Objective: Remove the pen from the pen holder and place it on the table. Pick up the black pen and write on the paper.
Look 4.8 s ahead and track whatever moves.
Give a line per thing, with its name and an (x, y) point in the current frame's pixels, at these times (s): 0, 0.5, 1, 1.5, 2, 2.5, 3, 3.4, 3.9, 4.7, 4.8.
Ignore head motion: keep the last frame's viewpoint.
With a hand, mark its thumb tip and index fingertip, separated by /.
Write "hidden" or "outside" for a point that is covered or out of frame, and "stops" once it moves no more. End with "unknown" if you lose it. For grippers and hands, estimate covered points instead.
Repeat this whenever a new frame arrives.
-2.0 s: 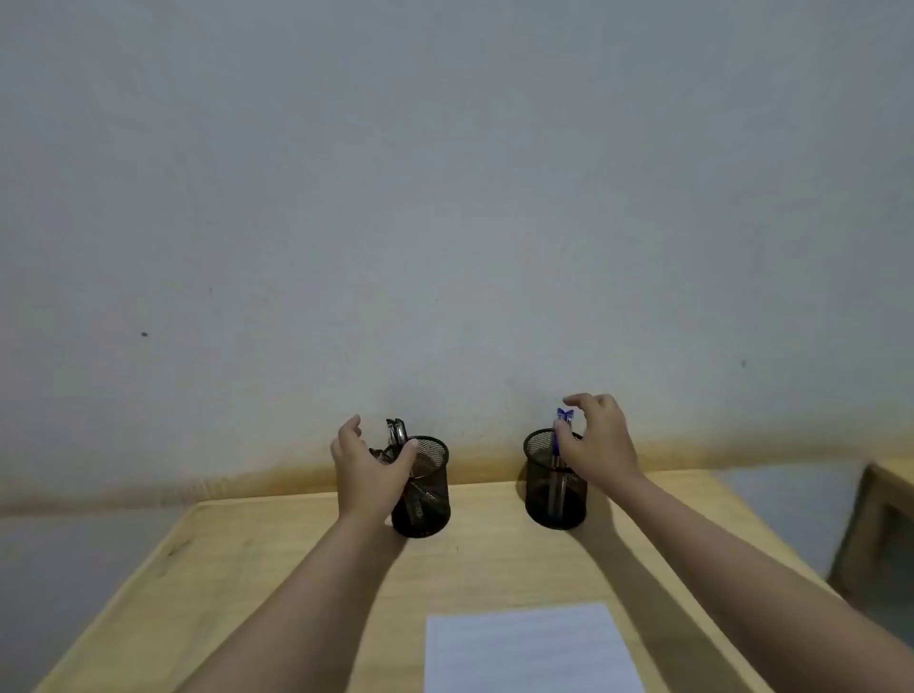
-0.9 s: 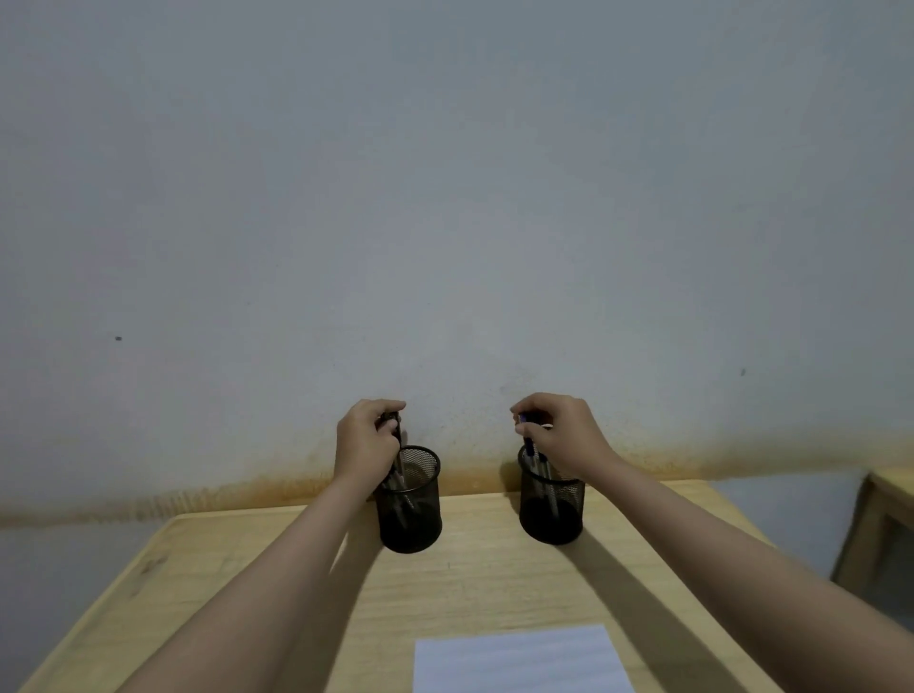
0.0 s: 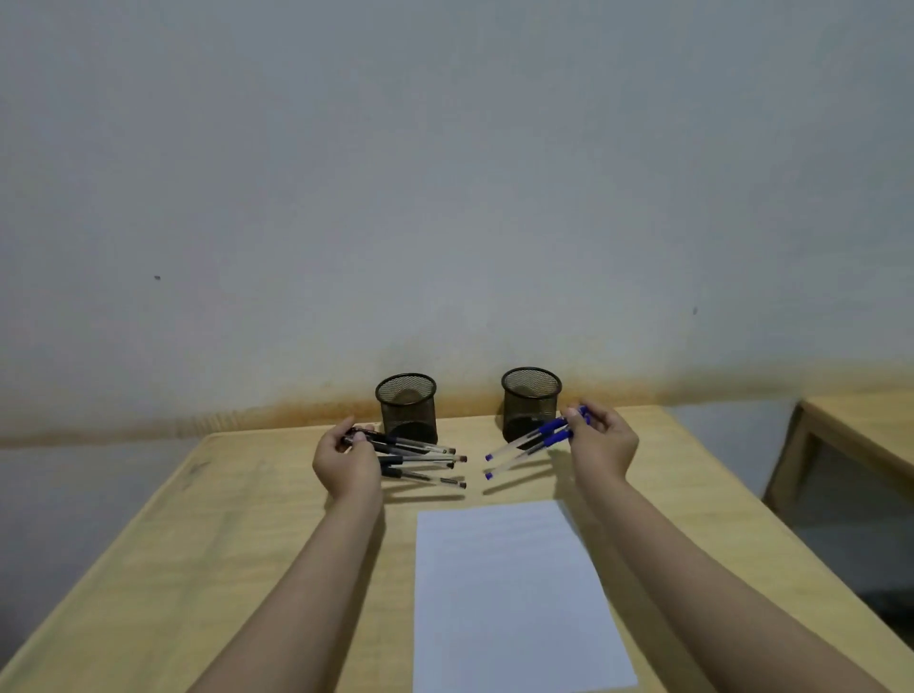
bunch of black pens: (407, 456) (429, 476) stops
pair of blue pens: (537, 442) (537, 464) (529, 473) (541, 471) stops
black pen: (421, 479) (440, 504) (439, 505) (421, 508) (435, 507) (488, 512) (536, 495) (512, 512) (503, 496) (479, 484) (475, 484)
black pen: (417, 460) (433, 483) (435, 484) (424, 489) stops
black pen cap: hidden hidden hidden hidden hidden (413, 537) (330, 519) (305, 561) stops
left hand: (361, 439)/(357, 418) (385, 455)/(387, 454) (398, 466)/(398, 454) (441, 577)/(437, 531) (411, 559)/(414, 523) (427, 534)/(439, 512) (342, 526)/(351, 522) (308, 560)/(319, 552) (422, 555)/(422, 512) (447, 569)/(427, 512) (448, 569)/(428, 512)
right hand: (569, 409)/(580, 400) (571, 444)/(574, 435) (550, 443)/(549, 435) (467, 484)/(465, 480) (476, 491)/(472, 492) (460, 516)/(458, 509) (487, 487)/(483, 503) (481, 502)/(479, 515) (469, 493)/(471, 492) (444, 490)/(456, 495) (443, 494)/(453, 495)

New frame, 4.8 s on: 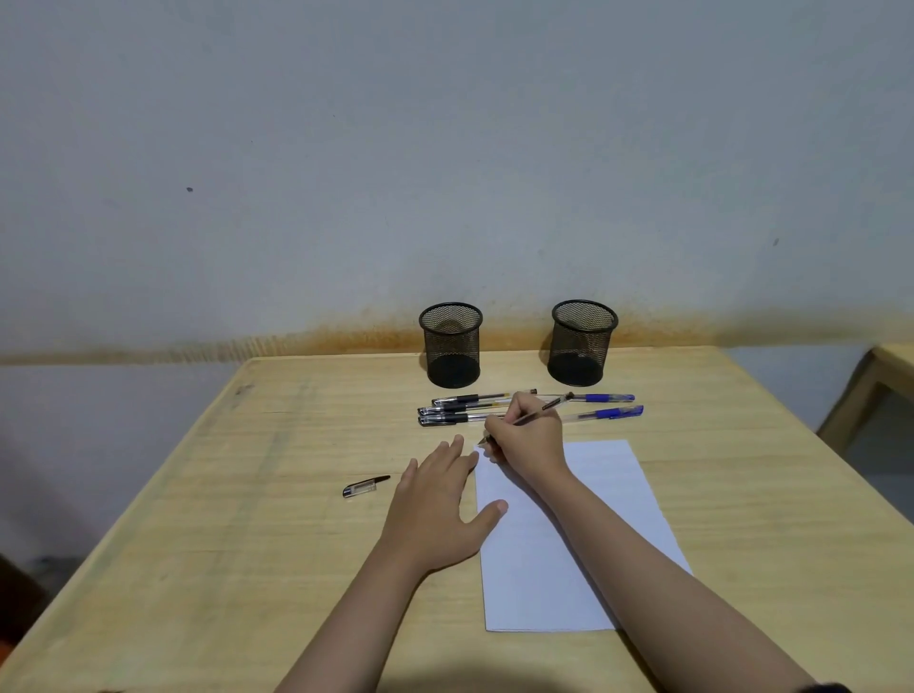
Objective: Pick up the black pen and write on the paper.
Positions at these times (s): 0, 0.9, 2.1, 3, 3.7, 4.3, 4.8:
black pen: (527, 417) (525, 418) (538, 413) (477, 463) (483, 474) (406, 544) (359, 523)
black pen cap: (364, 486) (364, 486) (364, 486) (382, 484) (400, 487) hidden hidden
left hand: (501, 496)/(478, 442) (501, 497)/(478, 443) (487, 488)/(472, 460) (392, 486)/(400, 472) (404, 487)/(418, 478) (367, 499)/(370, 459) (335, 524)/(323, 480)
right hand: (492, 425)/(505, 427) (490, 425)/(500, 428) (500, 404)/(507, 411) (446, 464)/(450, 466) (447, 478)/(453, 475) (394, 523)/(395, 489) (361, 499)/(370, 496)

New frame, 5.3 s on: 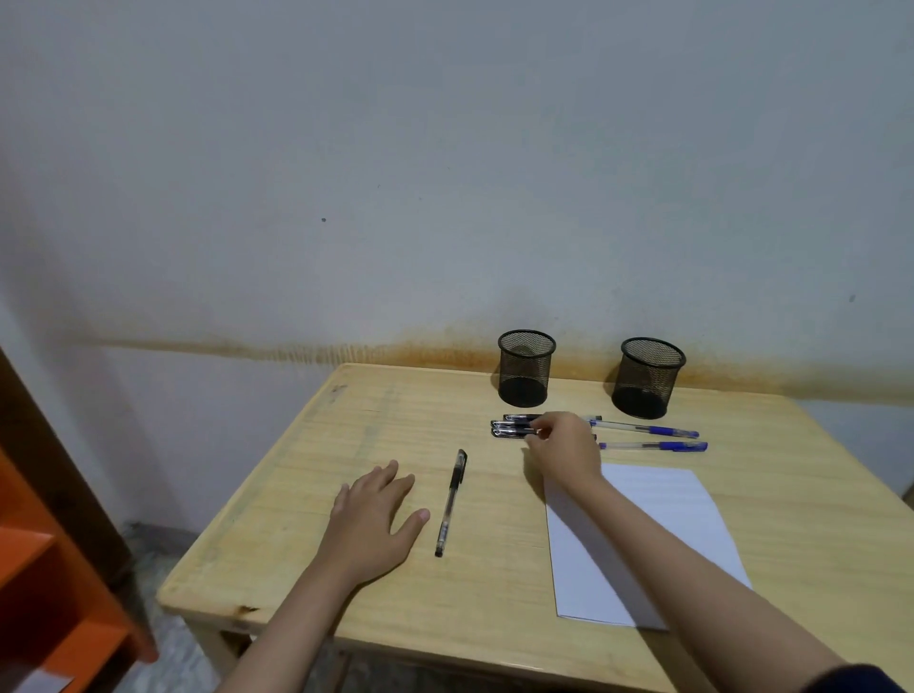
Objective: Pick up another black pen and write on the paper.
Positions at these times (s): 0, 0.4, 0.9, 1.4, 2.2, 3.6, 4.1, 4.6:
black pen: (541, 434) (540, 434) (537, 472) (579, 482) (623, 511) (618, 428) (616, 436) (618, 436)
black pen cap: hidden hidden hidden (498, 482) (388, 473) (405, 505) stops
left hand: (425, 505)/(413, 469) (426, 506)/(414, 470) (491, 497)/(495, 444) (519, 498)/(528, 479) (402, 487)/(409, 480) (564, 503)/(550, 456) (576, 505)/(561, 459) (578, 504)/(563, 460)
right hand: (532, 435)/(528, 430) (541, 431)/(538, 426) (539, 472)/(532, 472) (551, 498)/(548, 478) (566, 502)/(569, 498) (581, 426)/(587, 431) (583, 439)/(592, 444) (583, 440)/(594, 444)

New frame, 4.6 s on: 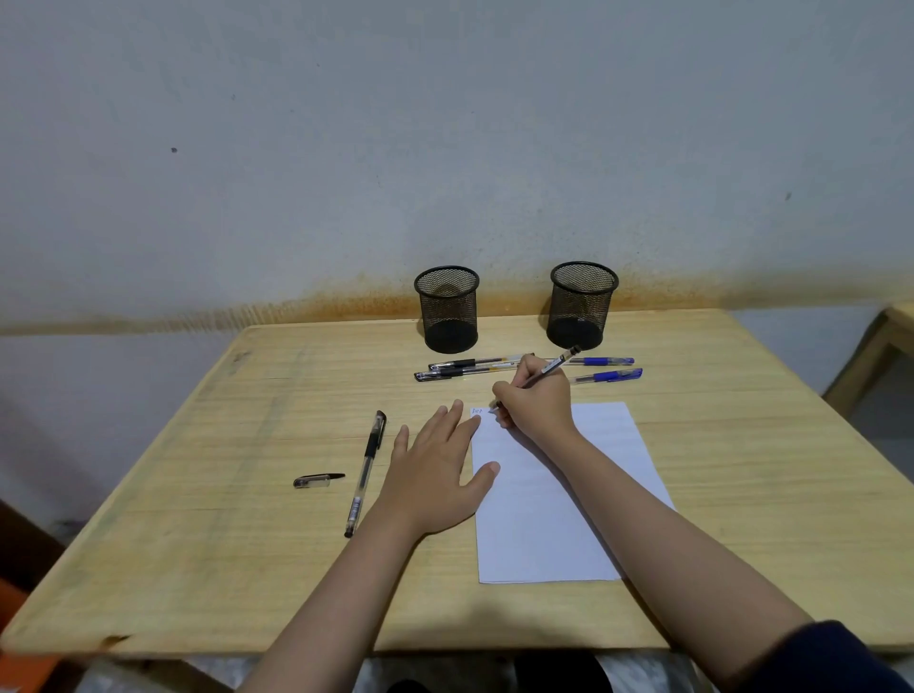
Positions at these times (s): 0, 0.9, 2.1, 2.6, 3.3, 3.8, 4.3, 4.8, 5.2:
black pen: (536, 377) (535, 378) (479, 390) (460, 415) (465, 425) (457, 472) (725, 494) outside hidden
black pen cap: (317, 480) (317, 480) (317, 472) (369, 418) (390, 423) hidden hidden hidden hidden
left hand: (493, 458)/(479, 411) (491, 458)/(477, 411) (307, 484)/(317, 474) (351, 442)/(365, 425) (379, 439)/(396, 423) (378, 433)/(401, 422) (653, 478)/(650, 416) outside/(910, 545) (904, 573)/(910, 538)
right hand: (501, 386)/(511, 390) (502, 389)/(512, 390) (446, 395)/(440, 385) (427, 420)/(415, 414) (428, 428)/(437, 431) (441, 471)/(421, 447) (720, 499)/(719, 501) outside outside

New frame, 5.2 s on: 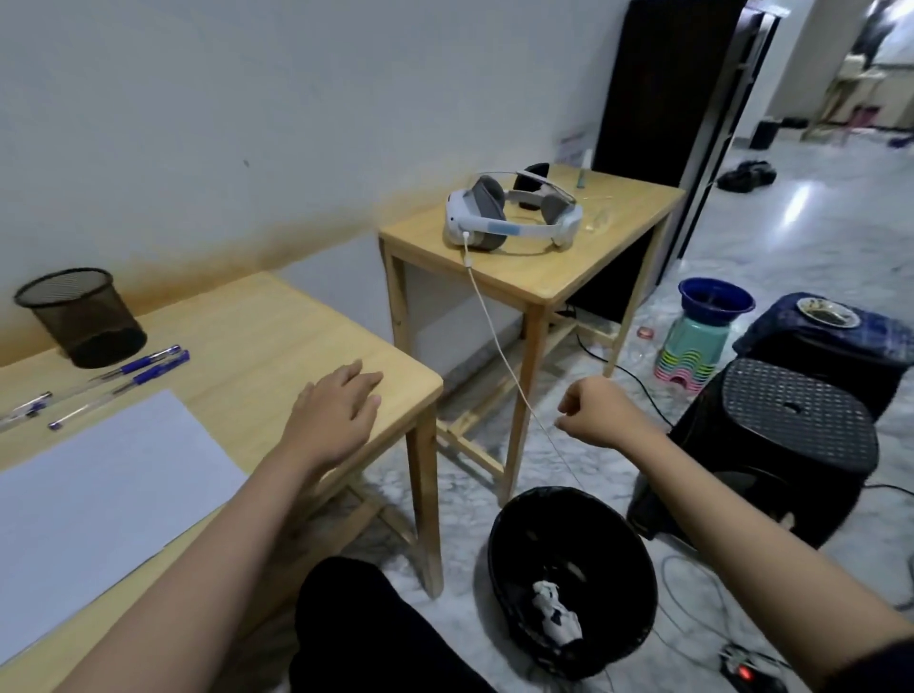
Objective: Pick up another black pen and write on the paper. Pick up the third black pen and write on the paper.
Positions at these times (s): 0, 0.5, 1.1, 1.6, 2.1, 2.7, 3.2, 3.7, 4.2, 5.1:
black pen: outside outside outside outside outside outside outside outside outside (67, 400)
left hand: (374, 391)/(380, 368) (301, 405)/(299, 382) outside outside outside outside outside outside outside outside
right hand: (559, 422)/(575, 416) (390, 394)/(391, 392) (30, 480)/(28, 486) outside outside outside outside outside outside outside

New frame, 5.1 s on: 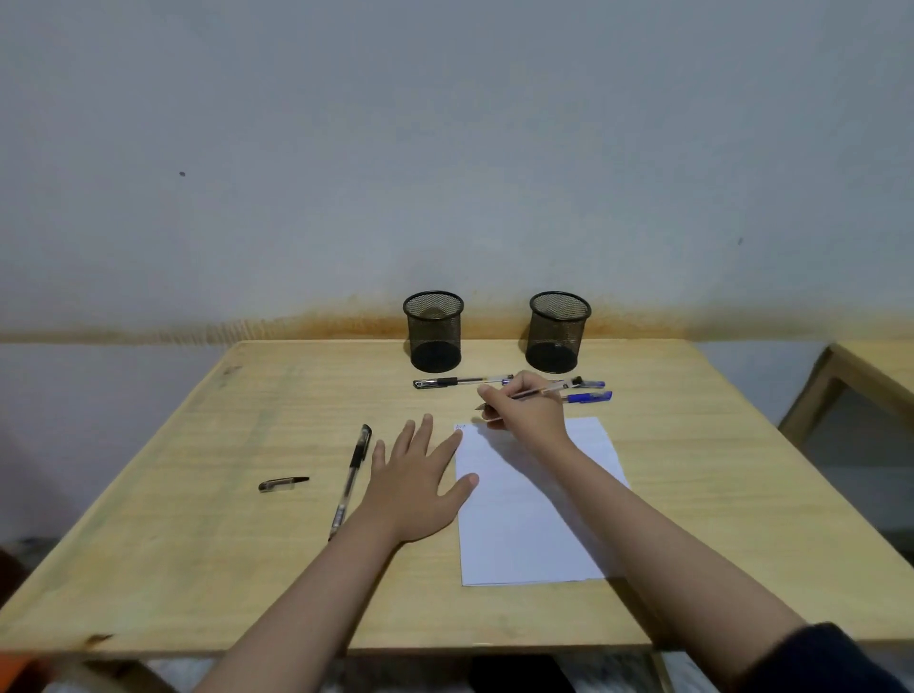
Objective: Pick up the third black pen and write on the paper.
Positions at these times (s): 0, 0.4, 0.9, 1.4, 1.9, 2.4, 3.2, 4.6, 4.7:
black pen: (530, 393) (512, 398) (512, 395) (514, 396) (517, 395) (531, 392) (493, 442) (448, 487) (425, 507)
black pen cap: (281, 483) (281, 483) (281, 483) (281, 483) (281, 483) (281, 483) (279, 479) (405, 444) (402, 443)
left hand: (473, 472)/(460, 424) (472, 473)/(459, 425) (472, 472)/(459, 424) (474, 472)/(461, 425) (473, 472)/(460, 426) (475, 473)/(460, 426) (288, 480)/(286, 471) (394, 444)/(416, 429) (391, 447)/(405, 419)
right hand: (483, 387)/(496, 400) (482, 403)/(491, 407) (481, 404)/(492, 406) (484, 406)/(495, 407) (488, 405)/(498, 406) (489, 378)/(501, 395) (465, 436)/(466, 438) (436, 468)/(424, 464) (416, 489)/(414, 469)

